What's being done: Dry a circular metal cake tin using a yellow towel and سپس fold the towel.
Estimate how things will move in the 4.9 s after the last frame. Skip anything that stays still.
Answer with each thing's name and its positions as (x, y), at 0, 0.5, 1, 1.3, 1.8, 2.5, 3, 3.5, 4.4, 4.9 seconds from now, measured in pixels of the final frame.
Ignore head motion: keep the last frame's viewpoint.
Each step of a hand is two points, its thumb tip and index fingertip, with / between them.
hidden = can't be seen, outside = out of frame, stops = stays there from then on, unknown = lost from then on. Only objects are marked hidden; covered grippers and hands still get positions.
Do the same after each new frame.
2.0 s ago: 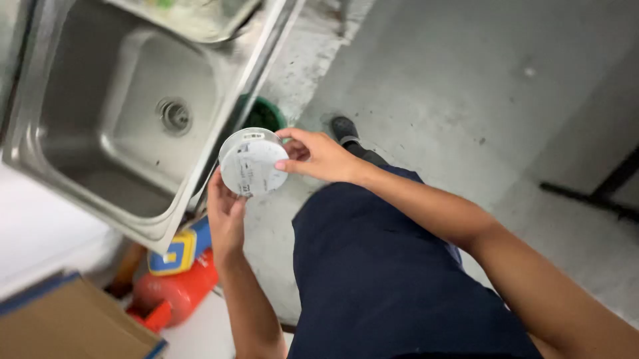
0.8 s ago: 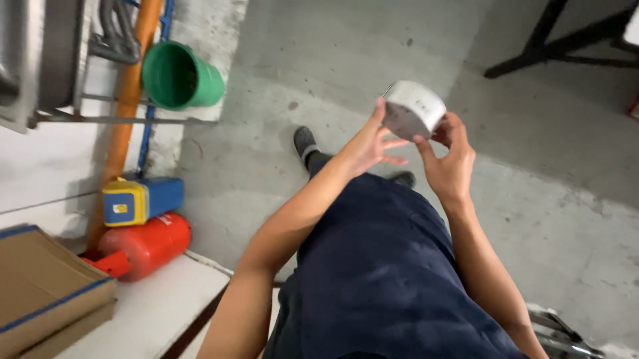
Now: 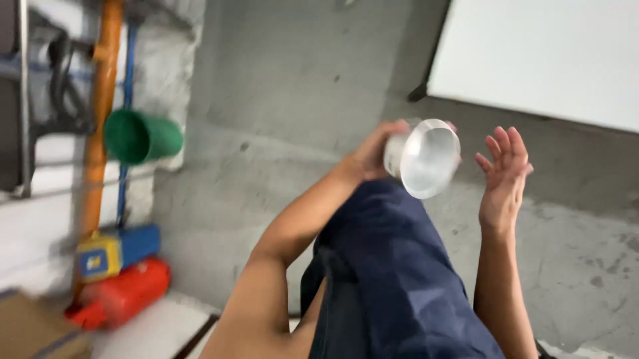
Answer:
round metal cake tin: (423, 158) outside outside outside outside outside outside outside stops
left hand: (401, 115)/(450, 128) outside outside outside outside outside outside outside outside outside
right hand: (530, 165)/(512, 130) outside outside outside outside outside outside outside outside outside

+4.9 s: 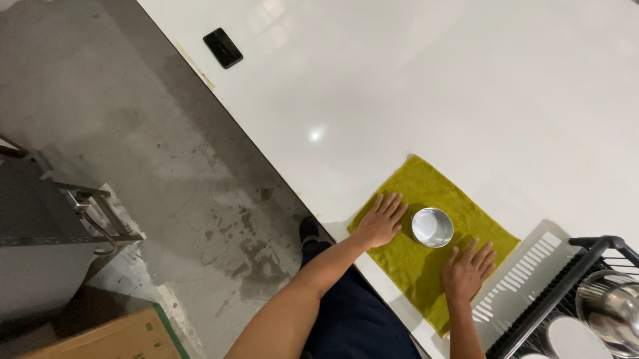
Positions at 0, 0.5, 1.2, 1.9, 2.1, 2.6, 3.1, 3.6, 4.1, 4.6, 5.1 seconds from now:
round metal cake tin: (431, 227) (431, 227) (431, 227) (435, 228) (436, 219) (422, 210) (405, 200) (398, 199) (351, 177) (248, 175) (60, 148)
yellow towel: (434, 239) (434, 239) (434, 239) (418, 230) (416, 227) (453, 261) (412, 228) (407, 229) (381, 231) (287, 195) (181, 189)
left hand: (403, 227)/(406, 204) (392, 229)/(389, 202) (390, 233)/(391, 208) (422, 249)/(429, 203) (424, 246)/(425, 191) (405, 242)/(422, 182) (410, 180)/(428, 178) (408, 185)/(420, 176) (356, 193)/(381, 161) (249, 148)/(274, 158) (66, 154)/(82, 128)
right hand: (457, 247)/(477, 238) (439, 256)/(469, 250) (433, 263)/(458, 256) (460, 277)/(455, 272) (459, 278)/(447, 266) (435, 273)/(462, 244) (390, 229)/(393, 210) (387, 236)/(389, 218) (395, 208)/(390, 198) (259, 211)/(247, 200) (150, 188)/(136, 177)

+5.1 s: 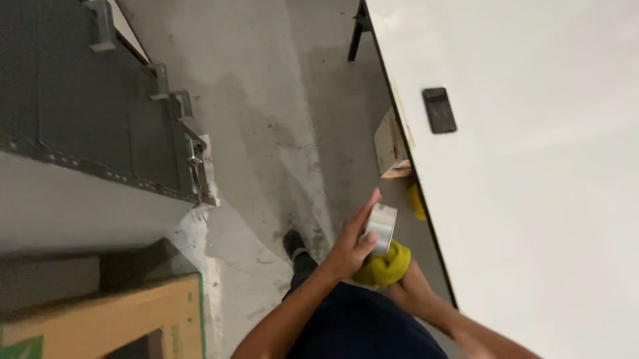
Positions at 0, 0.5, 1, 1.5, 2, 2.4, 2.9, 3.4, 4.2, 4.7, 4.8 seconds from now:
round metal cake tin: (379, 228) (277, 141) (248, 86) (262, 81) (300, 168) (353, 291) outside outside outside outside outside
yellow towel: (384, 265) (279, 182) (259, 100) (285, 96) (307, 213) (354, 320) outside outside outside outside outside
left hand: (373, 231)/(374, 193) (260, 126)/(266, 112) (219, 61)/(236, 53) (243, 57)/(253, 46) (282, 143)/(313, 136) (359, 287)/(389, 279) outside outside outside outside outside
right hand: (382, 268)/(373, 248) (285, 178)/(277, 162) (249, 103)/(242, 96) (266, 99)/(263, 83) (295, 218)/(307, 191) (328, 297)/(352, 288) outside outside outside outside outside

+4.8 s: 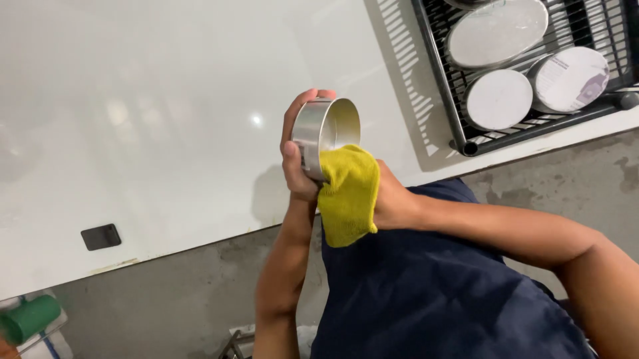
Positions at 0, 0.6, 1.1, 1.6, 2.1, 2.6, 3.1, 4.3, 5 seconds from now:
round metal cake tin: (326, 137) (345, 126) (349, 135) (347, 148) (340, 165) (296, 156) (287, 166) (341, 161) (334, 164)
yellow towel: (348, 192) (378, 154) (368, 176) (365, 144) (362, 168) (412, 170) (433, 173) (389, 154) (340, 184)
left hand: (288, 141)/(315, 93) (326, 150)/(323, 86) (312, 132)/(338, 92) (316, 145)/(343, 102) (309, 163)/(340, 118) (241, 162)/(271, 113) (230, 173)/(260, 121) (308, 142)/(346, 131) (293, 149)/(331, 124)
right hand: (334, 207)/(325, 169) (350, 179)/(343, 160) (357, 202)/(343, 177) (364, 167)/(359, 152) (354, 173)/(353, 156) (426, 186)/(417, 149) (406, 181)/(407, 174) (454, 147)/(427, 113) (359, 214)/(329, 183)

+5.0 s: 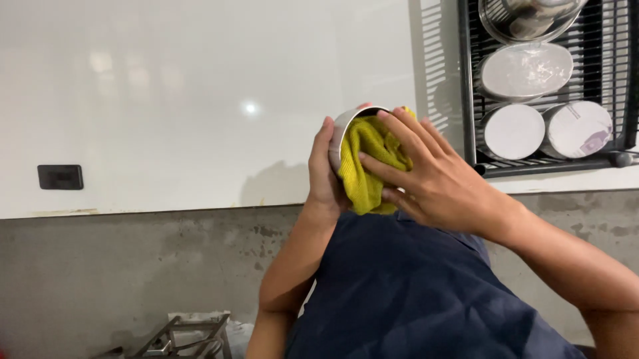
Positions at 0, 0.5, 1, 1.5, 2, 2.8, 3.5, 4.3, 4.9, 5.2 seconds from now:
round metal cake tin: (361, 146) (367, 144) (381, 153) (400, 149) (437, 152) (414, 162) (395, 143) (363, 131) (371, 138) (376, 122)
yellow towel: (371, 163) (385, 160) (393, 201) (428, 122) (422, 214) (441, 200) (401, 162) (541, 163) (395, 141) (407, 134)
left hand: (327, 119)/(368, 106) (343, 121)/(371, 104) (370, 169)/(369, 110) (392, 137)/(391, 104) (450, 201)/(441, 118) (408, 190)/(423, 147) (370, 134)/(397, 102) (306, 113)/(352, 77) (340, 133)/(366, 90) (346, 112)/(365, 76)
right hand: (381, 197)/(362, 158) (378, 157)/(372, 141) (379, 175)/(375, 161) (393, 169)/(391, 152) (421, 169)/(431, 147) (420, 164)/(407, 150) (402, 157)/(405, 141) (498, 182)/(486, 142) (387, 170)/(380, 148) (392, 171)/(392, 153)

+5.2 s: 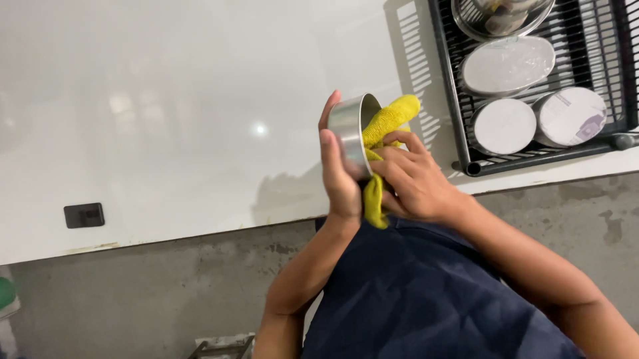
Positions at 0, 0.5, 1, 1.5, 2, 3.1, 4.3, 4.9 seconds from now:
round metal cake tin: (354, 136) (393, 132) (383, 149) (383, 160) (378, 179) (407, 140) (370, 117) (370, 123)
yellow towel: (382, 145) (421, 178) (423, 182) (420, 188) (425, 191) (427, 157) (416, 126) (396, 129)
left hand: (322, 131)/(340, 94) (402, 172)/(364, 98) (404, 200)/(357, 120) (401, 213)/(374, 131) (395, 213)/(371, 140) (419, 195)/(385, 158) (356, 156)/(366, 162) (351, 145)/(370, 158)
right hand: (373, 181)/(370, 165) (423, 137)/(412, 154) (407, 143)/(404, 157) (411, 149)/(402, 167) (399, 150)/(400, 176) (428, 103)/(410, 103) (404, 148)/(404, 112) (393, 170)/(401, 122)

